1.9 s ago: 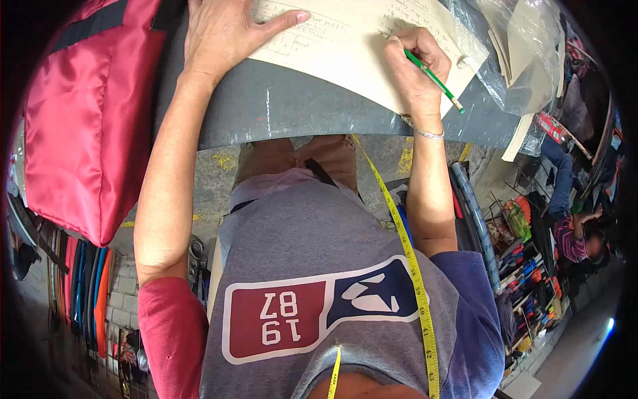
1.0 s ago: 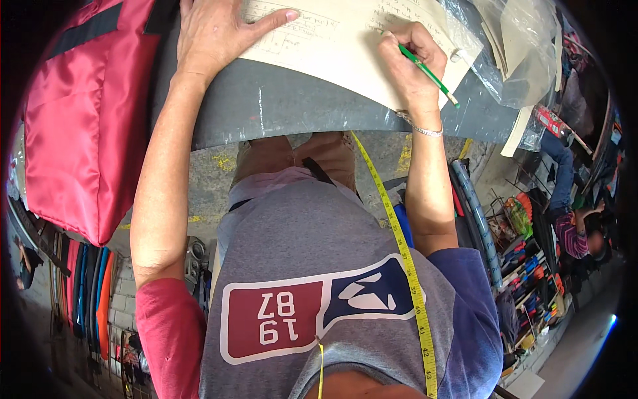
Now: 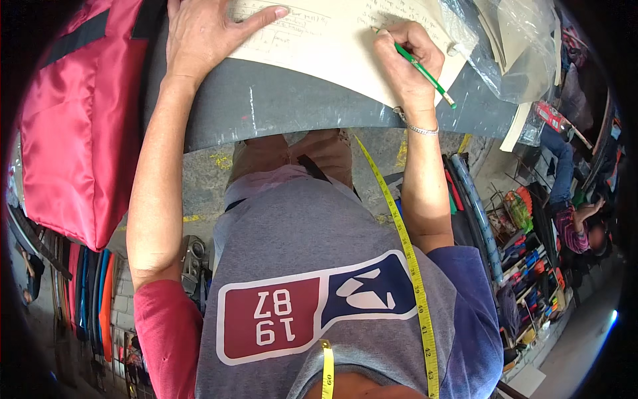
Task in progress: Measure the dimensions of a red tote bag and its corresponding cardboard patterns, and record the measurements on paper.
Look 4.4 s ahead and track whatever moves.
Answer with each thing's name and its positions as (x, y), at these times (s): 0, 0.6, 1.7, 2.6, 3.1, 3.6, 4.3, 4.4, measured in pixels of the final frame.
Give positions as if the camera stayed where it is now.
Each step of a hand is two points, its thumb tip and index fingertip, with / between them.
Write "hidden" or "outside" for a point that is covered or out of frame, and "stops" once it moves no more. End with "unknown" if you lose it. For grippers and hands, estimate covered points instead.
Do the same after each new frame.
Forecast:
green pencil: (417, 66) (419, 66) (425, 69) (426, 74) (426, 73) (428, 77) (435, 83) (436, 85)
right hand: (386, 35)/(393, 43) (389, 35)/(398, 43) (396, 39)/(403, 46) (399, 40)/(406, 48) (400, 42)/(407, 50) (403, 44)/(409, 53) (409, 51)/(415, 61) (409, 51)/(415, 61)

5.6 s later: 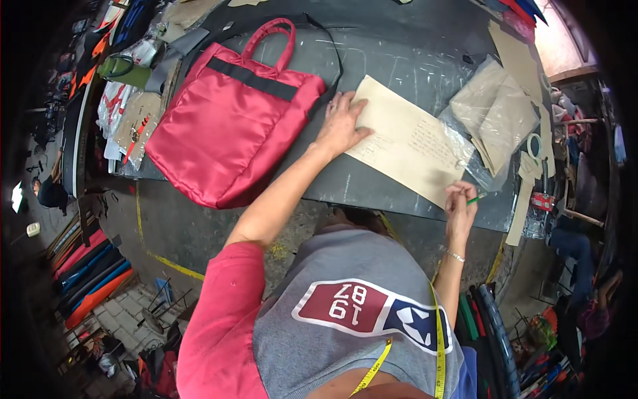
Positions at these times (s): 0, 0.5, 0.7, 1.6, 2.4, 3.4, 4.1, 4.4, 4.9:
green pencil: (472, 200) (446, 191) (429, 169) (335, 87) (335, 93) (347, 102) (329, 103) (344, 89) (344, 87)
red tote bag: (231, 130) (241, 127) (240, 125) (244, 140) (246, 137) (239, 131) (237, 129) (237, 124) (236, 123)
left hand: (375, 131)/(365, 99) (288, 59)/(280, 53) (290, 58)/(279, 56) (272, 176)/(269, 165) (270, 173)/(268, 163) (249, 202)/(256, 188) (264, 190)/(263, 172) (268, 186)/(267, 167) (268, 185)/(268, 167)
right hand: (459, 191)/(459, 182) (432, 192)/(429, 188) (415, 171)/(412, 166) (328, 102)/(335, 93) (322, 103)/(334, 106) (339, 117)/(341, 117) (320, 122)/(335, 104) (342, 102)/(346, 95) (338, 107)/(340, 100)

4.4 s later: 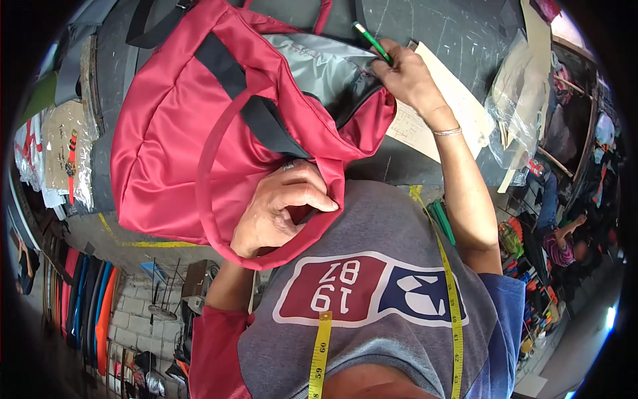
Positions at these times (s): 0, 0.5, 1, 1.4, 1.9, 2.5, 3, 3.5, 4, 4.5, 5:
green pencil: (377, 46) (378, 44) (373, 44) (377, 44) (380, 40) (381, 37) (352, 45) (355, 50) (478, 84) (502, 150) (506, 158)
red tote bag: (234, 125) (235, 125) (236, 125) (236, 124) (238, 126) (231, 131) (238, 124) (230, 121) (192, 110) stops
yellow measuring tape: (445, 259) (445, 259) (445, 259) (445, 259) (445, 259) (445, 259) (445, 259) (445, 259) (445, 259) (388, 235) (480, 254)
left hand: (331, 221)/(335, 208) (332, 220)/(337, 209) (333, 219)/(335, 206) (333, 215)/(334, 203) (330, 212)/(333, 199) (353, 193)/(347, 173) (320, 169)/(313, 160) (296, 143)/(291, 138) (418, 267)/(443, 242) (413, 170)/(405, 161) (503, 249)/(501, 239)
right hand: (376, 66)/(377, 52) (370, 72)/(368, 59) (368, 73)/(360, 58) (372, 70)/(360, 56) (376, 51)/(366, 59) (370, 56)/(365, 53) (357, 63)/(362, 50) (368, 77)/(369, 66) (473, 97)/(456, 83) (501, 155)/(504, 148) (520, 207)/(505, 195)

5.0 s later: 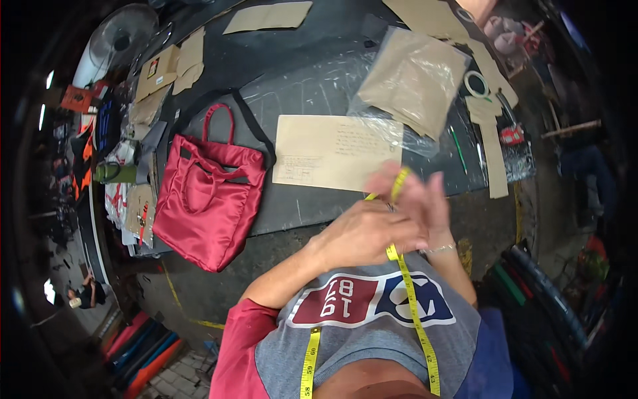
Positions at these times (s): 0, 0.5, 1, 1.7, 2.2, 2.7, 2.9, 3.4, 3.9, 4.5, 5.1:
yellow measuring tape: (401, 261) (324, 216) (431, 313) (386, 238) (399, 240) (389, 243) (386, 247) (381, 240) (365, 239) (351, 229) (349, 230)
long creased cardboard pattern piece: (268, 17) (268, 17) (267, 16) (272, 52) (300, 176) (334, 138) (329, 138) (355, 134) (302, 147) (269, 180) (269, 185)
left hand: (414, 237)/(415, 227) (307, 169)/(329, 141) (300, 32)/(299, 27) (262, 83)/(266, 81) (335, 212)/(338, 202) (305, 100)/(298, 89) (319, 84)/(314, 73) (327, 92)/(319, 77) (274, 101)/(279, 98) (273, 120)/(277, 96) (270, 130)/(272, 116)
right hand: (439, 176)/(398, 174) (539, 235)/(536, 229) (526, 343)/(522, 343) (515, 205)/(513, 201) (417, 131)/(414, 131) (371, 170)/(371, 170) (375, 183)/(379, 183) (418, 182)/(419, 172) (341, 94)/(340, 85) (276, 120)/(273, 107) (275, 139)/(272, 125)

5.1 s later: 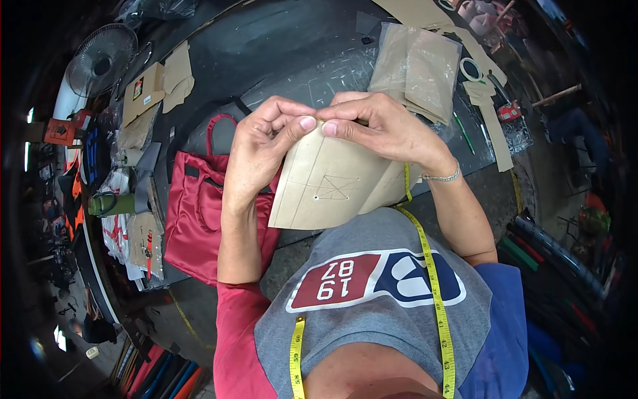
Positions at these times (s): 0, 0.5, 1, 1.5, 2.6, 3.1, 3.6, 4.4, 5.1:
yellow measuring tape: (411, 217) (420, 216) (431, 228) (427, 209) (441, 197) (462, 197) (457, 198) (474, 207) (457, 202)
long creased cardboard pattern piece: (339, 180) (340, 183) (349, 176) (406, 178) (391, 172) (395, 142) (396, 135) (422, 126) (421, 150)
left hand: (317, 125)/(315, 110) (233, 126)/(232, 124) (235, 123)/(233, 116) (411, 163)/(437, 129) (430, 133)/(437, 118) (383, 88)/(372, 72) (371, 76)/(355, 61) (391, 99)/(394, 92) (405, 105)/(417, 82)
right hand: (328, 132)/(315, 121) (428, 170)/(417, 154) (445, 173)/(442, 170) (435, 159)/(429, 141) (453, 131)/(453, 114) (473, 139)/(478, 109) (464, 129)/(468, 107) (472, 138)/(478, 116) (460, 131)/(464, 115)

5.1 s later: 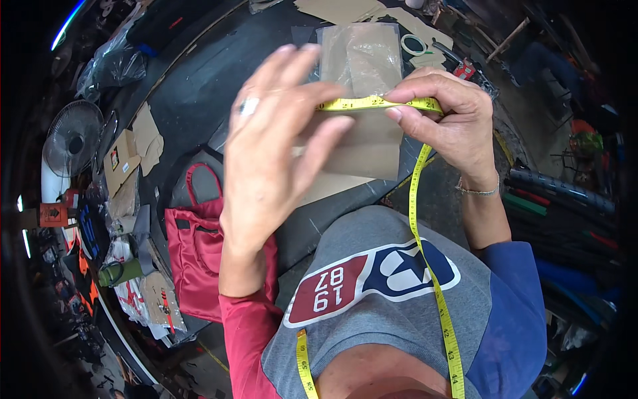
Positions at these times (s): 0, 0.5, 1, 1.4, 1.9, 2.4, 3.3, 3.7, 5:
yellow measuring tape: (415, 185) (408, 179) (419, 185) (401, 185) (386, 181) (416, 188) (429, 202) (379, 186) (424, 189)
long creased cardboard pattern piece: (361, 148) (364, 134) (354, 135) (347, 139) (338, 141) (319, 144) (355, 170) (316, 152) (293, 189)
left hand: (330, 112)/(329, 87) (348, 107)/(352, 92) (333, 99)/(330, 88) (326, 97)/(323, 87) (331, 99)/(323, 70) (262, 90)/(250, 74) (348, 159)/(364, 129) (292, 125)/(297, 100) (248, 156)/(247, 145)
right hand: (395, 114)/(392, 97) (386, 99)/(374, 79) (370, 98)/(363, 83) (365, 101)/(362, 84) (359, 101)/(355, 85) (380, 136)/(368, 112) (372, 151)/(370, 140) (513, 352)/(485, 376) (375, 151)/(345, 143)

